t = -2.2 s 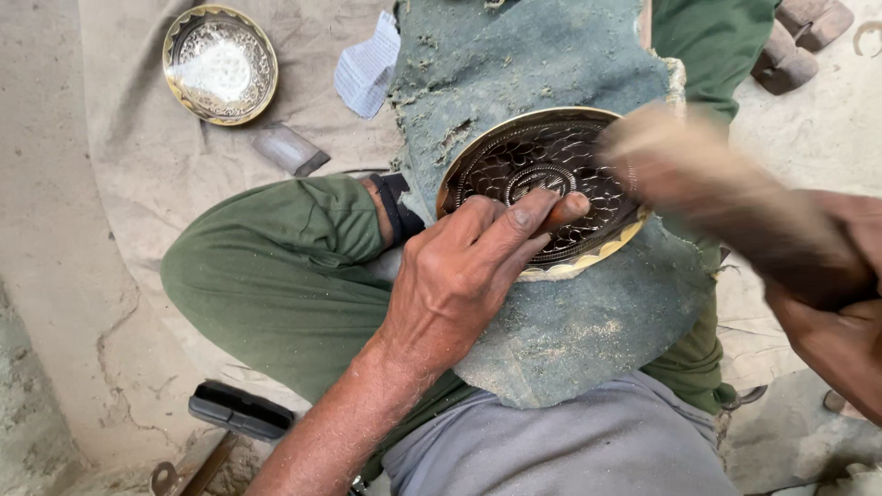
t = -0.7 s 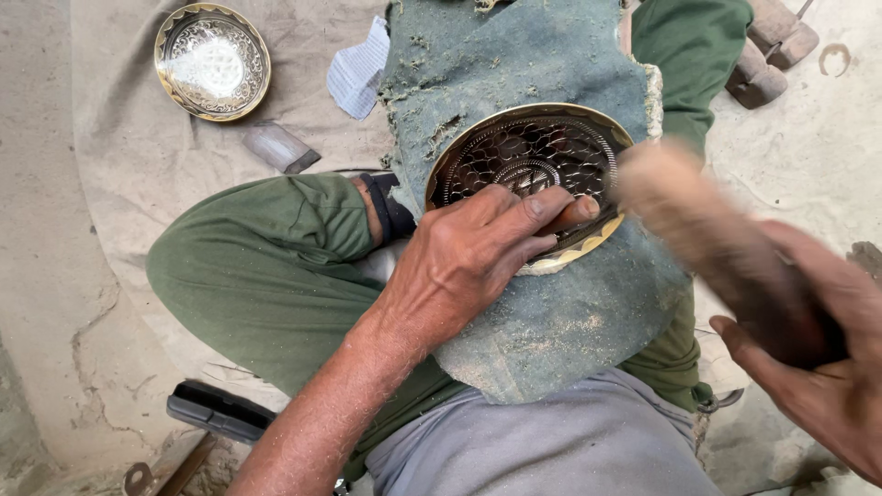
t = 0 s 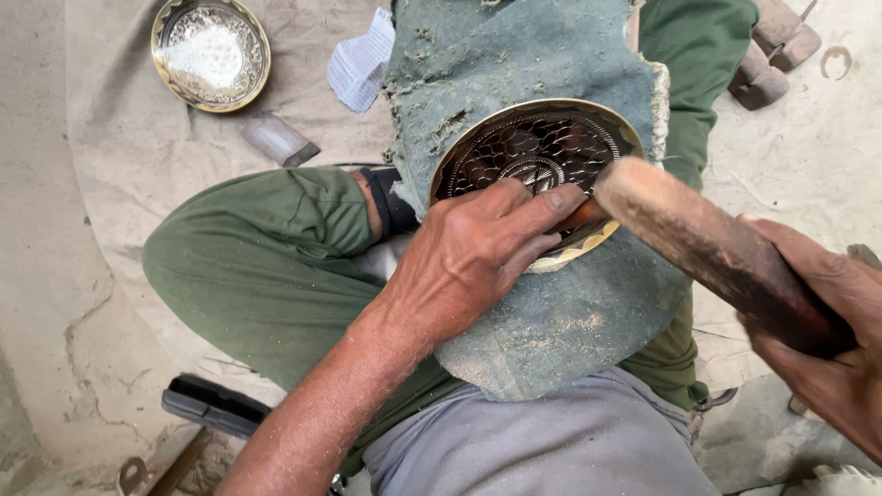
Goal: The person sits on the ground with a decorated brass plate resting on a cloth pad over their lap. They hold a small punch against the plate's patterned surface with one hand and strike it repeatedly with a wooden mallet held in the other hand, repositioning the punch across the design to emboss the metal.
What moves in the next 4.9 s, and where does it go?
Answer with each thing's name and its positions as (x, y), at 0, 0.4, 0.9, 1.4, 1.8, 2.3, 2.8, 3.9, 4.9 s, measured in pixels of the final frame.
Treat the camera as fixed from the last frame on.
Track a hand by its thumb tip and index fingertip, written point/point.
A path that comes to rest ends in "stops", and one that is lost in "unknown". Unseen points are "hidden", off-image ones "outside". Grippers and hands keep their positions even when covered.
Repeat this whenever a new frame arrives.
wooden mallet: (724, 255) (725, 252) (718, 257) (827, 333) (805, 184) (781, 188) (783, 199) (852, 169) (745, 235)
small wooden-handled punch: (584, 214) (590, 212) (594, 211) (583, 199) (576, 196) (591, 198) (594, 196) stops
right hand: (727, 316)/(761, 227) (730, 316)/(778, 230) (730, 335)/(764, 273) (765, 328)/(790, 300) (806, 279)/(814, 224) (808, 273)/(798, 211) (810, 269)/(806, 210) (819, 276)/(814, 247) (777, 296)/(799, 246)

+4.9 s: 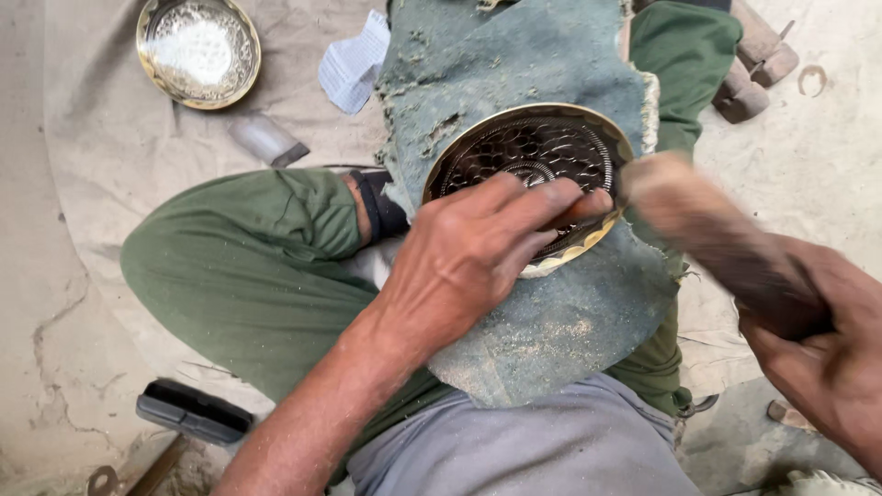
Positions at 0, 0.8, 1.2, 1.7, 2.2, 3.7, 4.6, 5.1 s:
wooden mallet: (728, 245) (796, 171) (802, 177) (737, 209) (854, 199) (832, 164) (754, 214) (742, 229)
small wooden-handled punch: (588, 207) (563, 202) (573, 203) (574, 200) (577, 201) (598, 202) (604, 205) (593, 215)
left hand: (555, 242)/(575, 185) (548, 233)/(556, 178) (547, 236)/(561, 183) (547, 235)/(562, 179) (546, 234)/(565, 176) (577, 242)/(589, 183) stops
right hand: (758, 306)/(780, 257) (786, 268)/(790, 214) (782, 274)/(791, 221) (782, 270)/(790, 217) (781, 272)/(790, 220) (795, 285)/(804, 264) (790, 284)/(801, 254) (784, 283)/(796, 248)

